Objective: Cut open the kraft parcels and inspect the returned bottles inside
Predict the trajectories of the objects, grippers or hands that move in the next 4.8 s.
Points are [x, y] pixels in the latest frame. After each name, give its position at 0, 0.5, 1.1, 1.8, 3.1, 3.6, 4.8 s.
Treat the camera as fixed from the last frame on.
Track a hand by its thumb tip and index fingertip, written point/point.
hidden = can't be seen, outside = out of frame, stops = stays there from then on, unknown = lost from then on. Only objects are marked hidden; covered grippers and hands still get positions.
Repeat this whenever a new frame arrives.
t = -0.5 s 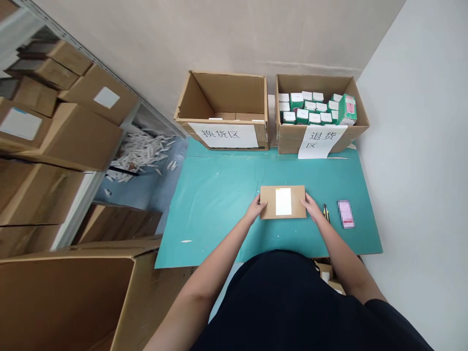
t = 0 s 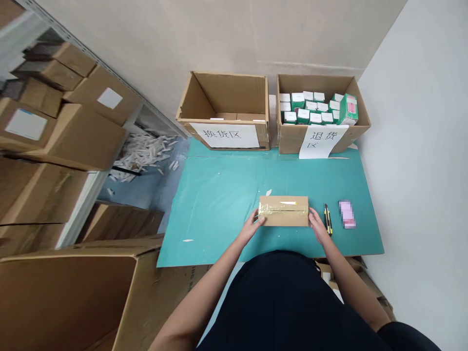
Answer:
yellow and black utility knife: [328, 219] [327, 217] [301, 204] [264, 209] [277, 210] [287, 210] [328, 213]
right hand: [310, 213]/[307, 208] [324, 224]/[329, 219] [309, 212]/[306, 200] [284, 210]/[275, 207] [298, 208]/[283, 207] [306, 210]/[292, 207] [342, 218]/[330, 209]

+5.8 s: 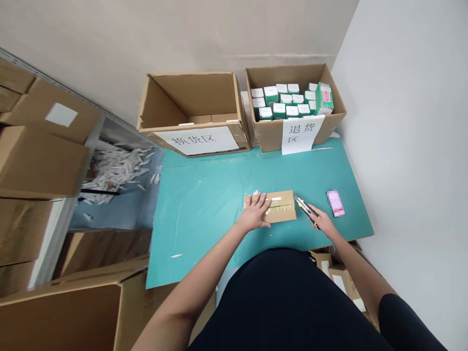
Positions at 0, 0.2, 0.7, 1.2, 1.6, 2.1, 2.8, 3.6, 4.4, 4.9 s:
yellow and black utility knife: [306, 210] [306, 210] [307, 213] [308, 217] [307, 221] [313, 220] [306, 215] [305, 195] [296, 203] [280, 172]
right hand: [308, 213]/[307, 204] [308, 214]/[307, 205] [310, 218]/[307, 207] [310, 225]/[308, 214] [312, 228]/[309, 217] [317, 227]/[315, 217] [308, 218]/[307, 209] [306, 201]/[305, 198] [295, 210]/[295, 207] [280, 176]/[281, 174]

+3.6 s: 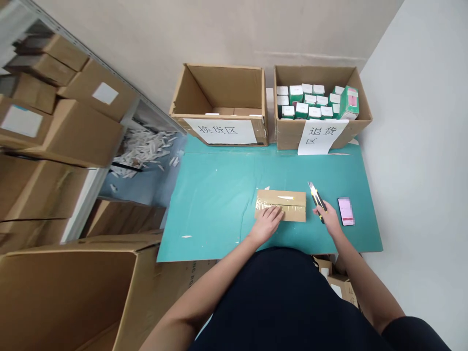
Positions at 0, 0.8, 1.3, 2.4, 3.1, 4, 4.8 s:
yellow and black utility knife: [317, 199] [304, 204] [292, 171] [319, 215] [323, 214] [318, 226] [334, 215]
left hand: [277, 223]/[286, 212] [269, 205]/[272, 197] [273, 227]/[278, 214] [272, 220]/[276, 200] [273, 221]/[275, 202] [283, 222]/[285, 202] [281, 223]/[283, 203]
right hand: [318, 205]/[316, 201] [306, 212]/[305, 209] [294, 176]/[295, 174] [317, 221]/[315, 214] [320, 223]/[317, 210] [317, 235]/[313, 222] [329, 225]/[332, 218]

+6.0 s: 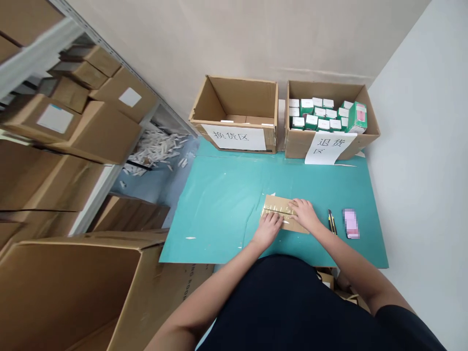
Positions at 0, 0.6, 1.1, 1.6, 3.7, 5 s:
small kraft parcel: [287, 214] [288, 211] [289, 209] [289, 205] [289, 213] [278, 196]
green and white product box: hidden hidden [287, 216] [287, 216] hidden [293, 202]
left hand: [278, 226]/[284, 217] [280, 223]/[284, 216] [278, 227]/[282, 219] [278, 224]/[281, 224] [264, 213]/[270, 204] [262, 198]/[266, 189]
right hand: [291, 215]/[288, 204] [290, 208]/[286, 198] [295, 197]/[288, 195] [293, 193]/[291, 188] unknown

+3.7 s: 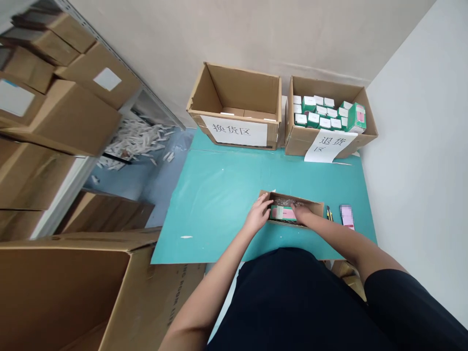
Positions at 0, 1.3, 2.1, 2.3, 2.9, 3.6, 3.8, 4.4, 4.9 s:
small kraft parcel: [291, 210] [282, 193] [293, 200] stops
green and white product box: hidden [314, 195] [297, 235] [295, 243] [286, 241] [271, 234] stops
left hand: [268, 210]/[273, 201] [267, 194]/[271, 186] [291, 243]/[284, 217] [291, 252]/[287, 224] [282, 248]/[281, 225] [274, 246]/[270, 219] [274, 237]/[268, 219] [270, 234]/[269, 220] [267, 227]/[267, 220]

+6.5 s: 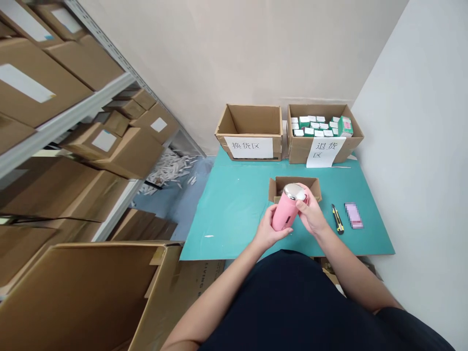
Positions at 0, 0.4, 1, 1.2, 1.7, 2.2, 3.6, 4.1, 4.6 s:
pink bottle with silver lid: [287, 208] [291, 209] [289, 203] [285, 212] [283, 207] [282, 215] [278, 219] [276, 220] [275, 224]
left hand: [293, 230]/[283, 203] [291, 233]/[289, 209] [291, 229]/[285, 205] [278, 231]/[293, 219] [287, 228]/[281, 207] [270, 216]/[278, 211] [272, 215]/[275, 216] stops
right hand: [296, 201]/[292, 184] [289, 205]/[288, 189] [292, 194]/[296, 174] [299, 194]/[292, 178] [289, 198]/[289, 184] [284, 214]/[280, 190] [283, 224]/[279, 211] [275, 221]/[278, 213] [274, 235]/[272, 223]

